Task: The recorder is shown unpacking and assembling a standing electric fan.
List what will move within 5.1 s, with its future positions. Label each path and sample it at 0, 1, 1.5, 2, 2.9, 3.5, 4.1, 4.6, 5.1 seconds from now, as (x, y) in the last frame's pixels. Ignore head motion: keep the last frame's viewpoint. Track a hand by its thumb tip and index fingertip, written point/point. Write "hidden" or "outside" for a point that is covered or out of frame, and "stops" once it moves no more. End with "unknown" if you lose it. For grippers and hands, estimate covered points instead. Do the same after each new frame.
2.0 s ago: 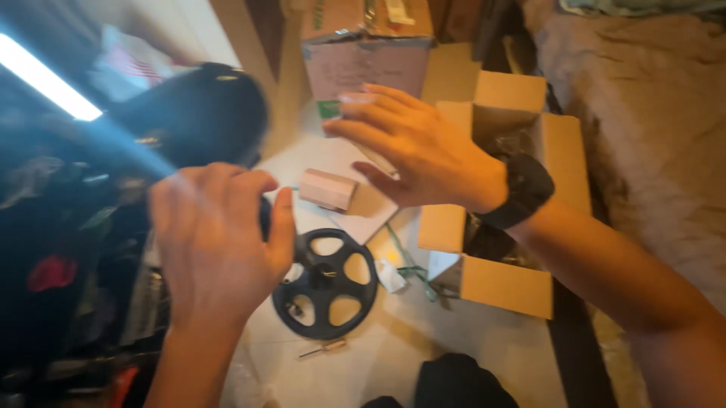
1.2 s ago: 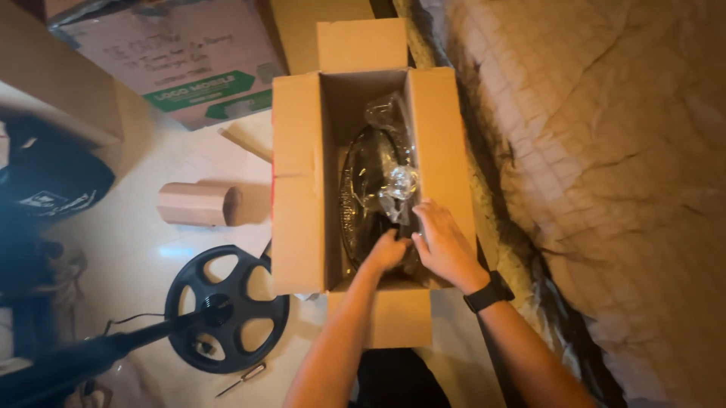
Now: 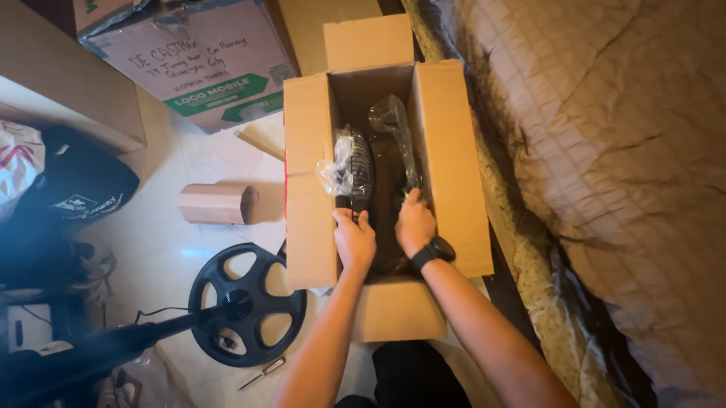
plastic-wrapped front fan grille: (353, 172) (346, 186) (376, 193) (325, 199) outside (256, 232) (289, 227) (291, 238) (293, 260)
black wire rear fan grille: (406, 181) (397, 184) hidden hidden (382, 236) (382, 236) (374, 231) (374, 233) (384, 224)
dark three-blade fan propeller: (399, 192) (399, 192) (399, 192) (399, 192) (399, 192) (399, 192) (385, 203) (382, 209) (377, 197)
clear plastic blade bag: (394, 130) (373, 122) hidden hidden (381, 212) (381, 212) (384, 188) (381, 189) (365, 168)
open brown cardboard box: (383, 176) (383, 176) (383, 176) (383, 176) (392, 215) (383, 210) (391, 207) stops
left hand: (363, 212)/(351, 213) (360, 222)/(350, 208) (380, 227)/(378, 204) (231, 244)/(252, 222) outside (242, 231)/(253, 230) (284, 243)/(286, 240) (295, 256)/(275, 251) (379, 259)/(379, 241)
right hand: (403, 214)/(415, 198) (395, 191)/(397, 169) (355, 147)/(385, 114) (438, 196)/(457, 185) (323, 232)/(333, 200) (341, 278)/(346, 233) (393, 245)/(431, 233) (401, 231)/(412, 222) (402, 208)/(411, 203)

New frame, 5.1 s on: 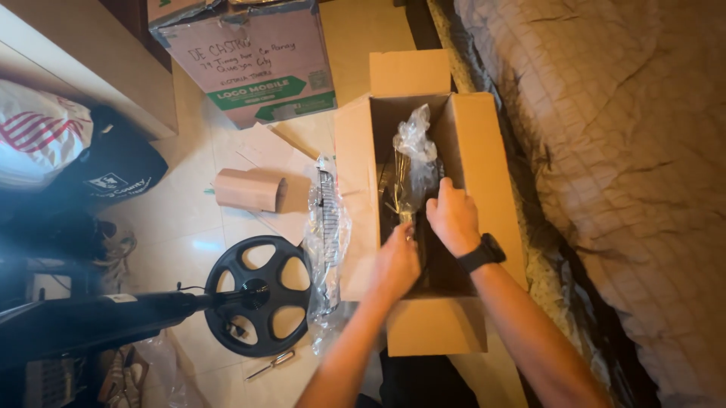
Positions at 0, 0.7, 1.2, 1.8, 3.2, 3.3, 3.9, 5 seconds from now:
black wire rear fan grille: (422, 210) (476, 181) (451, 160) (412, 201) (397, 200) stops
dark three-blade fan propeller: (413, 187) (470, 137) (477, 123) (427, 175) (403, 183) stops
clear plastic blade bag: (415, 153) (492, 94) (508, 97) (447, 158) (428, 151) stops
left hand: (409, 245)/(409, 229) (458, 197)/(435, 183) (482, 196)/(434, 147) (434, 235)/(397, 193) (229, 342)/(230, 336) (220, 360)/(221, 353) outside outside
right hand: (436, 199)/(445, 196) (573, 169)/(584, 181) (585, 198)/(595, 201) (515, 221)/(522, 224) (286, 361)/(280, 351) (279, 367)/(273, 356) outside outside

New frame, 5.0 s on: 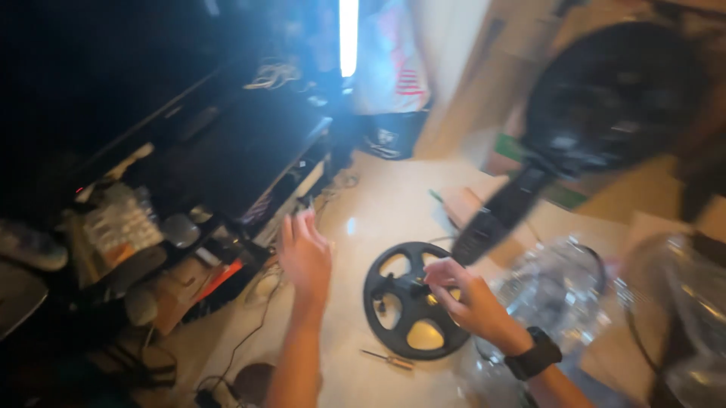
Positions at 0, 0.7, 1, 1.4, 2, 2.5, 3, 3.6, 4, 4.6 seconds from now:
red-handled scissors: (304, 207) outside outside outside outside outside outside outside outside outside
left hand: (312, 219)/(311, 219) outside outside outside outside outside outside outside outside outside
right hand: (435, 286)/(432, 268) outside outside outside outside outside outside outside outside outside

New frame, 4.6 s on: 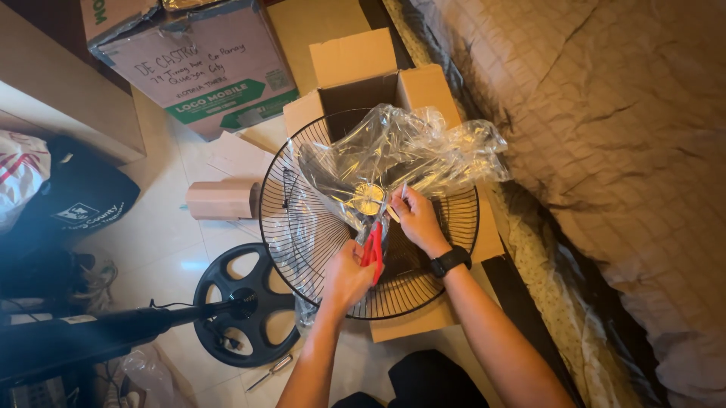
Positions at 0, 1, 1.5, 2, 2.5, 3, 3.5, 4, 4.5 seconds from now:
dark three-blade fan propeller: (368, 198) (362, 202) (356, 194) (283, 130) (362, 208) (364, 209) (314, 204) (309, 205) (316, 215)
clear plastic blade bag: (395, 159) (390, 161) (378, 164) (324, 81) (389, 188) (387, 186) (349, 173) (353, 172) (361, 182)
red-handled scissors: (374, 240) (336, 210) (321, 200) (218, 154) (324, 202) (323, 208) (256, 188) (252, 185) (261, 182)
left hand: (378, 263)/(361, 261) (357, 230)/(331, 224) (354, 200)/(333, 210) (273, 151)/(244, 154) (352, 213)/(326, 210) (354, 217)/(328, 214) (299, 197)/(276, 193) (293, 196)/(267, 187) (303, 197)/(276, 188)
right hand: (391, 198)/(393, 205) (387, 220)/(389, 193) (384, 203)/(378, 190) (383, 159)/(386, 135) (393, 210)/(392, 212) (393, 208)/(393, 207) (486, 187)/(492, 169) (479, 173)/(459, 166) (440, 203)/(420, 185)

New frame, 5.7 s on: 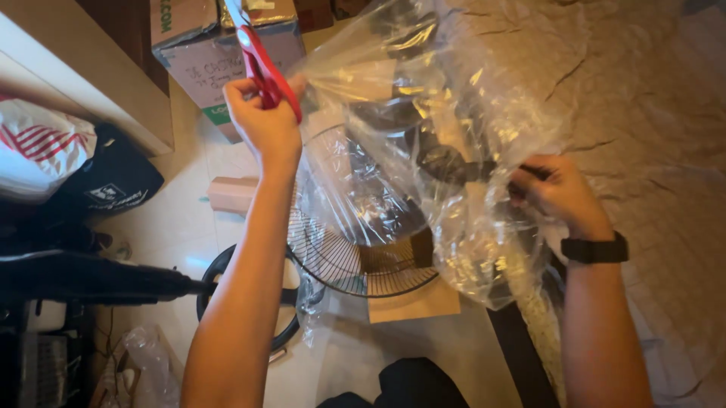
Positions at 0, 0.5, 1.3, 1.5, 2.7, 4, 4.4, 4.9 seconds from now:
dark three-blade fan propeller: (442, 162) (467, 131) (519, 242) (551, 200) (445, 198) (521, 251) (409, 202) (385, 205)
clear plastic blade bag: (425, 147) (448, 132) (381, 138) (413, 147) (340, 195) (376, 179) (362, 182) (325, 185)
red-handled scissors: (259, 59) (322, 121) (249, 84) (230, 74) (344, 125) (378, 141) (338, 177) (329, 202)
left hand: (302, 80)/(264, 84) (332, 148)/(318, 140) (170, 41)/(146, 44) (235, 85)/(206, 74) (357, 159)/(334, 146) (391, 151)/(376, 169) (343, 185)/(323, 185) (327, 203)/(322, 213)
right hand: (514, 174)/(513, 186) (527, 155)/(526, 153) (589, 186)/(576, 197) (581, 187)/(574, 196) (486, 184)/(468, 183) (582, 243)/(564, 241) (465, 208)/(458, 205) (425, 201)/(423, 204)

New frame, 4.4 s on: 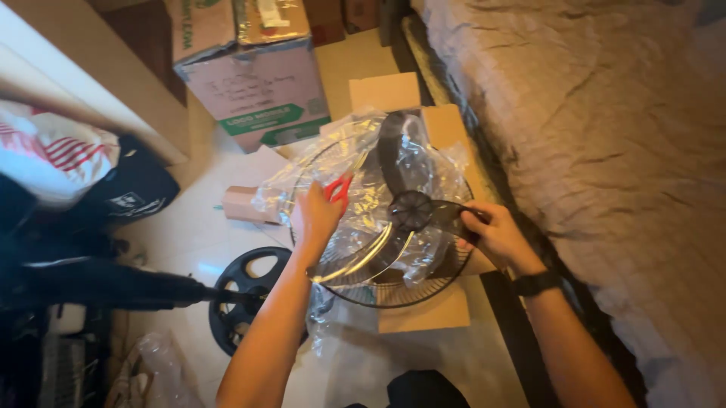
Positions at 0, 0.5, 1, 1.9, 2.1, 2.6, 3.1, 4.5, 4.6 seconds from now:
dark three-blade fan propeller: (411, 211) (387, 214) (388, 214) (303, 224) stops
clear plastic blade bag: (363, 193) (329, 192) stops
red-handled scissors: (340, 187) (332, 211) (333, 220) hidden hidden hidden hidden outside outside
black fan stand with motor head: (79, 283) (79, 283) (79, 283) outside outside outside outside outside outside
black blade lock knob: hidden hidden outside hidden hidden (56, 281) (116, 276) (15, 345) (13, 343)
left hand: (345, 195)/(325, 196) (330, 213)/(325, 223) (336, 240)/(332, 225) outside outside outside outside outside outside
right hand: (466, 216)/(459, 213) (427, 210)/(424, 212) (434, 217)/(438, 203) outside outside outside outside outside outside

